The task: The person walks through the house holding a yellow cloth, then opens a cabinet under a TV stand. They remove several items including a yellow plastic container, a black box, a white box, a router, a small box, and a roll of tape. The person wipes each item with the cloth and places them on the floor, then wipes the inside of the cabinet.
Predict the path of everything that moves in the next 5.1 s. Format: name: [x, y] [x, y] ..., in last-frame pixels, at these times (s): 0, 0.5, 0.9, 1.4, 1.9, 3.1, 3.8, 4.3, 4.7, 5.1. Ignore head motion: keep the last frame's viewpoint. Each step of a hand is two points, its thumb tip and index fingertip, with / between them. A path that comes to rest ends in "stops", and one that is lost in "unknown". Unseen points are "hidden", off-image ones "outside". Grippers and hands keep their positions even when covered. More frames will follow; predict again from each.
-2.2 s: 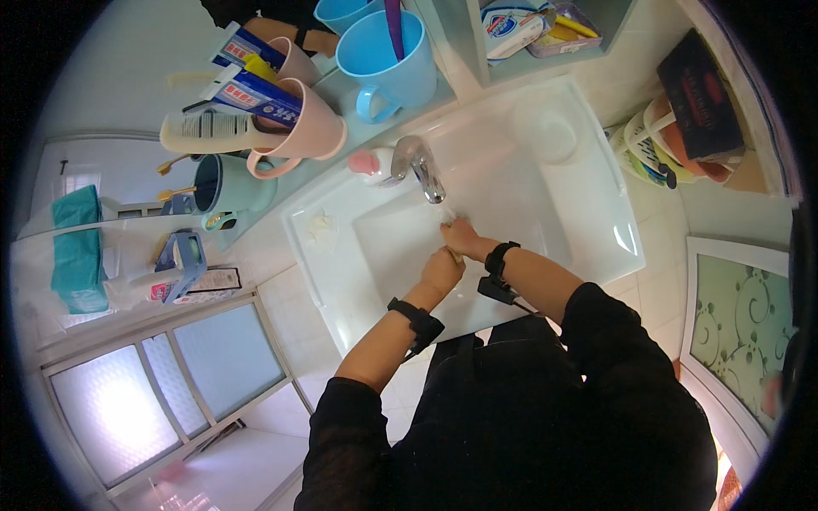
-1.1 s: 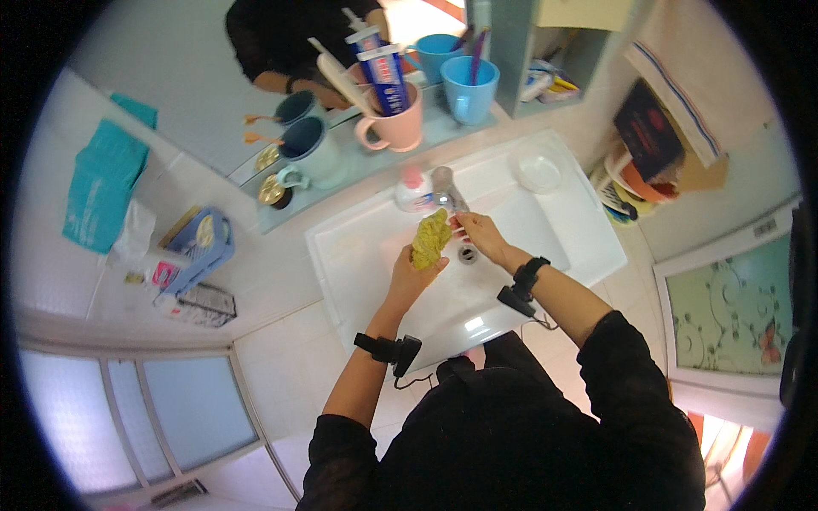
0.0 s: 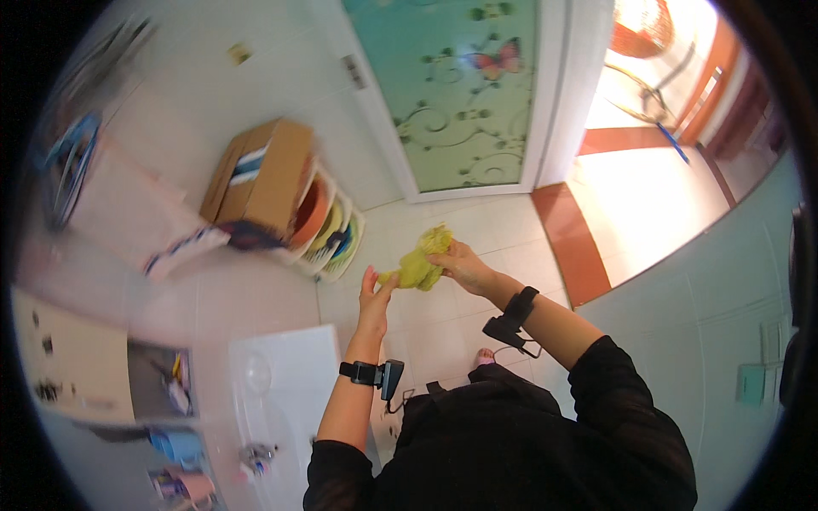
yellow cloth: [422, 262] [527, 185] [578, 135] [636, 140] [663, 119] [599, 33] [539, 6] outside outside outside
left hand: [394, 276]/[376, 265] [509, 172]/[507, 175] [553, 106]/[557, 110] [621, 111]/[618, 109] [645, 98]/[645, 99] [589, 27]/[594, 34] [532, 3]/[532, 5] outside outside outside
right hand: [429, 257]/[420, 246] [542, 170]/[534, 169] [613, 143]/[605, 160] [651, 166]/[655, 169] [680, 140]/[681, 136] [605, 28]/[601, 31] [545, 5]/[543, 8] outside/[516, 3] outside outside

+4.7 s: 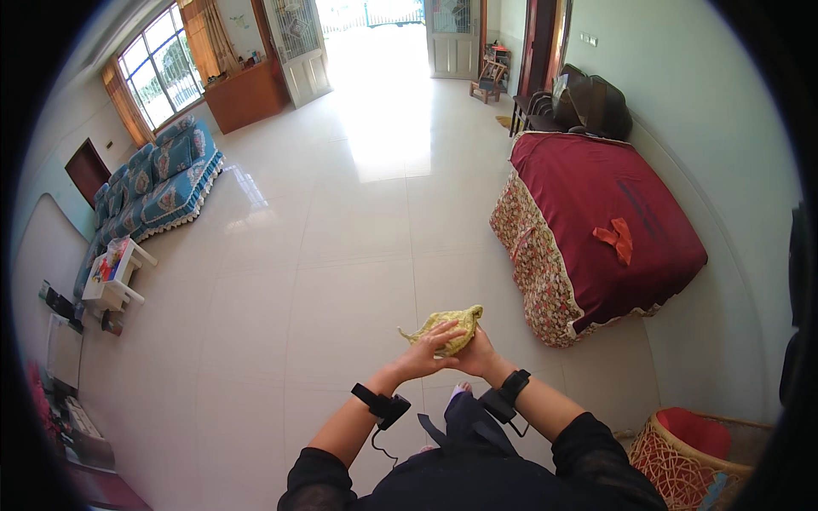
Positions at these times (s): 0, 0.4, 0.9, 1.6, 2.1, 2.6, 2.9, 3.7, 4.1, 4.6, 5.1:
yellow cloth: [449, 328] [442, 197] [440, 129] [451, 85] [467, 70] [474, 61] [483, 58] [527, 64] [551, 66] [566, 72] [579, 75]
left hand: [454, 361]/[465, 331] [397, 186]/[398, 184] [437, 125]/[439, 128] [446, 87]/[446, 82] [462, 68]/[462, 71] [473, 57]/[478, 62] [482, 56]/[485, 60] [528, 61]/[529, 65] [553, 64]/[553, 67] [567, 69]/[567, 73] [580, 73]/[580, 77]
right hand: [468, 312]/[438, 318] [457, 183]/[433, 188] [446, 124]/[435, 125] [455, 78]/[448, 80] [472, 68]/[466, 70] [475, 61]/[474, 63] [490, 54]/[485, 55] [536, 71]/[535, 71] [556, 70]/[555, 70] [576, 68]/[575, 69] [590, 77]/[589, 77]

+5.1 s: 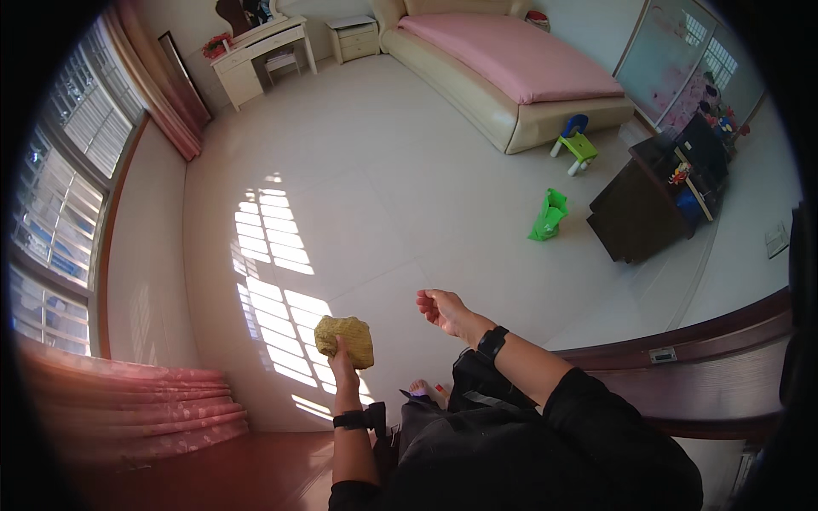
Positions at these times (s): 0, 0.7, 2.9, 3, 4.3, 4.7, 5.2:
yellow cloth: [345, 341] [463, 136] [632, 138] [635, 138] [649, 137] [647, 130] [631, 136]
left hand: [340, 336]/[339, 333] [462, 150]/[466, 142] [651, 102]/[653, 106] [653, 101]/[655, 104] [683, 140]/[681, 142] [678, 135]/[677, 138] [652, 131]/[649, 132]
right hand: [426, 291]/[418, 295] [468, 138]/[453, 140] [638, 139]/[632, 141] [641, 140]/[635, 141] [653, 138]/[648, 141] [651, 130]/[647, 133] [635, 137]/[630, 141]

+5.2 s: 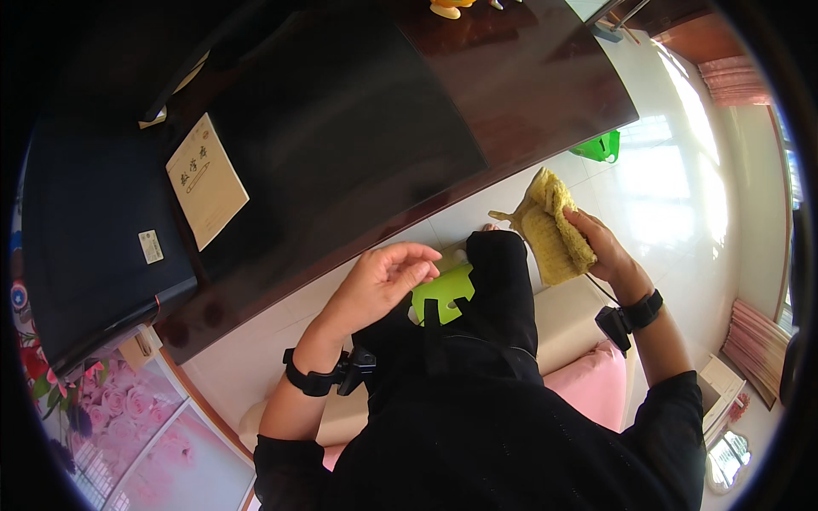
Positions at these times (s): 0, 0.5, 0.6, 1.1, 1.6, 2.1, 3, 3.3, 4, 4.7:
yellow cloth: [551, 227] [547, 229] [543, 229] [540, 207] [537, 197] [563, 201] [511, 178] [554, 148] [581, 154] [613, 190]
green and blue child's chair: [442, 295] [476, 275] [473, 270] [472, 255] hidden hidden hidden hidden hidden hidden
wooden cabinet door: hidden hidden hidden hidden [548, 136] [548, 136] [548, 136] [557, 133] [581, 142] [613, 158]
left hand: [428, 262]/[437, 257] [464, 236]/[464, 229] [454, 228]/[455, 220] [445, 190]/[446, 176] [489, 175]/[483, 149] [488, 158]/[477, 148] [498, 162]/[501, 141] [494, 157]/[500, 137] [522, 171]/[534, 147] [579, 204]/[602, 192]
right hand: [567, 208]/[547, 212] [546, 210]/[538, 210] [537, 208]/[529, 205] [526, 193]/[511, 181] [540, 181]/[530, 180] [573, 189]/[562, 188] [519, 153]/[508, 152] [557, 135]/[567, 114] [583, 149]/[585, 132] [596, 215]/[600, 197]

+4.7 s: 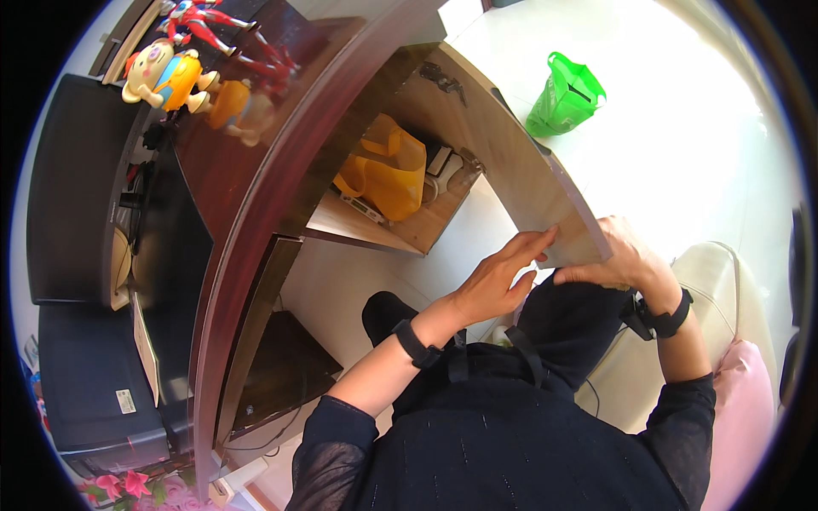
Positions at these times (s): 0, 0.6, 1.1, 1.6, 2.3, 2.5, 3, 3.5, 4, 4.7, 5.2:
yellow cloth: [578, 208] [644, 217] [634, 218] [610, 235] [566, 264] [553, 274] [652, 336] [701, 245] [717, 199] [485, 212] [460, 188]
wooden cabinet door: [518, 160] [541, 134] [548, 135] [551, 133] [548, 123] stops
yellow tote bag: [383, 170] [380, 151] [413, 156] [484, 200] [475, 220] [476, 227] [556, 251] [777, 223] [727, 142] [658, 174] [658, 174]
left hand: [529, 273]/[554, 228] [424, 185]/[409, 154] [441, 235]/[437, 230] [468, 289]/[479, 276] [441, 315]/[456, 299] [438, 319]/[453, 306] [438, 323]/[447, 331] [438, 268]/[443, 251] [426, 245]/[427, 225] [418, 252]/[416, 233] [421, 198]/[417, 182]
right hand: [571, 272]/[566, 235] [615, 184]/[618, 183] [607, 182]/[610, 186] [612, 180]/[612, 179] [527, 222]/[560, 241] [514, 230]/[545, 250] [649, 295]/[635, 288] [785, 317]/[784, 306] [736, 179]/[723, 184] [479, 195]/[470, 181] [459, 180]/[451, 166]

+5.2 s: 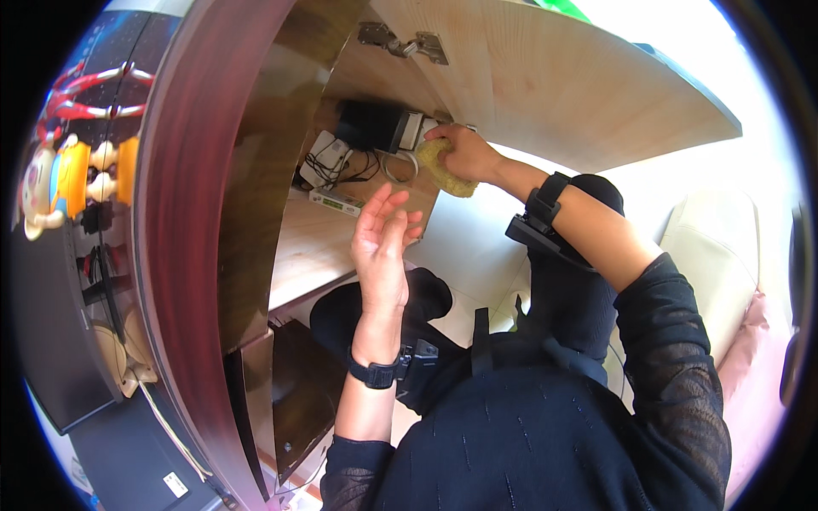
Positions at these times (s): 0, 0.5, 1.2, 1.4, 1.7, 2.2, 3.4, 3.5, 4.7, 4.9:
yellow cloth: [445, 167] [460, 133] [500, 189] [503, 194] [501, 188] [418, 204] [452, 274] [497, 311] [482, 193] [453, 285]
black box: [371, 126] [371, 126] [373, 125] [374, 128] [378, 138] [443, 169] [459, 385] [442, 395] [436, 348] [445, 361]
left hand: [402, 207]/[392, 184] [368, 156]/[365, 167] [372, 133]/[378, 146] [371, 133]/[378, 143] [379, 145]/[387, 150] [438, 221]/[424, 214] [430, 375]/[429, 322] [417, 388]/[431, 319] [380, 346]/[416, 316] [400, 345]/[430, 300]
right hand: [442, 159]/[427, 142] [460, 172]/[436, 158] [490, 234]/[481, 219] [491, 236]/[483, 224] [496, 225]/[480, 210] [447, 234]/[420, 217] [470, 287]/[433, 260] [456, 286]/[431, 283] [515, 191]/[481, 177] [478, 299]/[485, 236]

